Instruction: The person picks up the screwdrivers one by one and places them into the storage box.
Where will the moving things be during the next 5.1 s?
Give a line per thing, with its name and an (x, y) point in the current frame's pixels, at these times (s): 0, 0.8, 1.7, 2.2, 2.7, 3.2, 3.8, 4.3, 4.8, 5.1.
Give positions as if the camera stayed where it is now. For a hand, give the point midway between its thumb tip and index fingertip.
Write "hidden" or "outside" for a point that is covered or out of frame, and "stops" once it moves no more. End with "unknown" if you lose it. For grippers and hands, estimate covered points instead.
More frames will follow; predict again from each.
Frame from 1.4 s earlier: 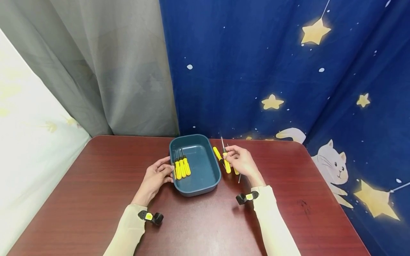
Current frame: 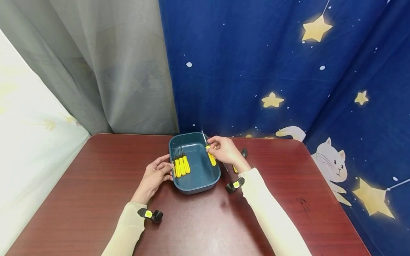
short yellow-handled screwdriver: (210, 152) (203, 153) (200, 153) (198, 154) (195, 156) (192, 158) (190, 161) stops
right hand: (203, 147) (197, 148) (192, 149) (190, 151) (188, 154) (186, 156) stops

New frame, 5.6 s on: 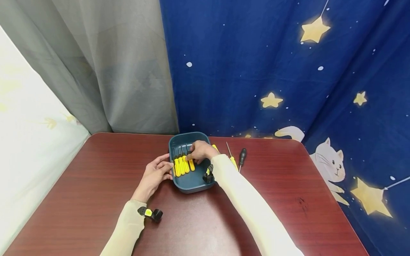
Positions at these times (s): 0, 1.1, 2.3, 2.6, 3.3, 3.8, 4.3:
right hand: (184, 156) (185, 149) (214, 134) (221, 133) (233, 140) (239, 146) (239, 151)

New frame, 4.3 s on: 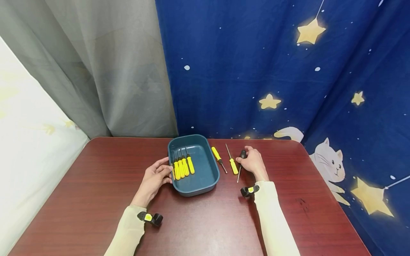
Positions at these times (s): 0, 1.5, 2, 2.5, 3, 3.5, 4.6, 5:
black-handled screwdriver: (242, 161) (242, 160) (239, 159) (238, 158) (233, 157) (231, 154) (216, 150) (209, 149)
right hand: (238, 152) (239, 155) (237, 153) (236, 151) (231, 149) (228, 147) (213, 142) (206, 141)

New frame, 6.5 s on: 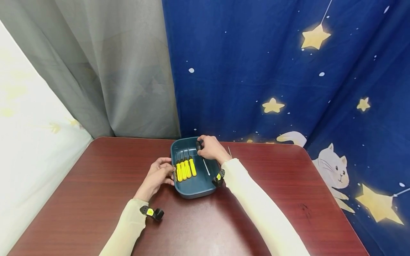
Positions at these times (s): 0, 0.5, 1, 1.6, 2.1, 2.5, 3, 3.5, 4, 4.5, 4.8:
black-handled screwdriver: (202, 154) (199, 154) (197, 157) (195, 158) stops
right hand: (194, 146) (191, 148) (190, 150) (189, 151) (188, 151) (188, 151) (185, 151) (182, 154) (184, 151) (192, 144) (202, 140)

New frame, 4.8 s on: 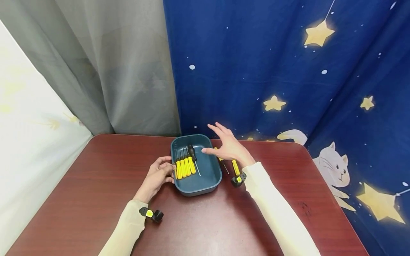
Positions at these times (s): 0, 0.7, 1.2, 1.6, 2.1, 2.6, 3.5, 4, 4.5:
right hand: (202, 138) (222, 134) (229, 138) (230, 145) (229, 155) stops

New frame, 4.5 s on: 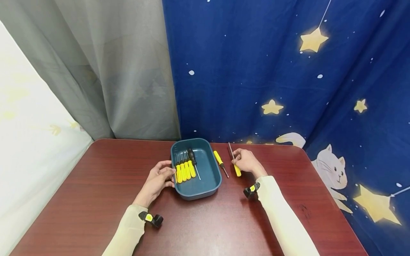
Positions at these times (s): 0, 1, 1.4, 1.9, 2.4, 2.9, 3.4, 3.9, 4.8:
long thin yellow-handled screwdriver: (234, 161) (229, 158) (226, 157) (221, 156) (217, 157) (214, 157) (209, 159) (207, 159) (202, 163)
right hand: (229, 159) (223, 155) (220, 153) (215, 153) (211, 154) (207, 153) (203, 154) (200, 155) (197, 163)

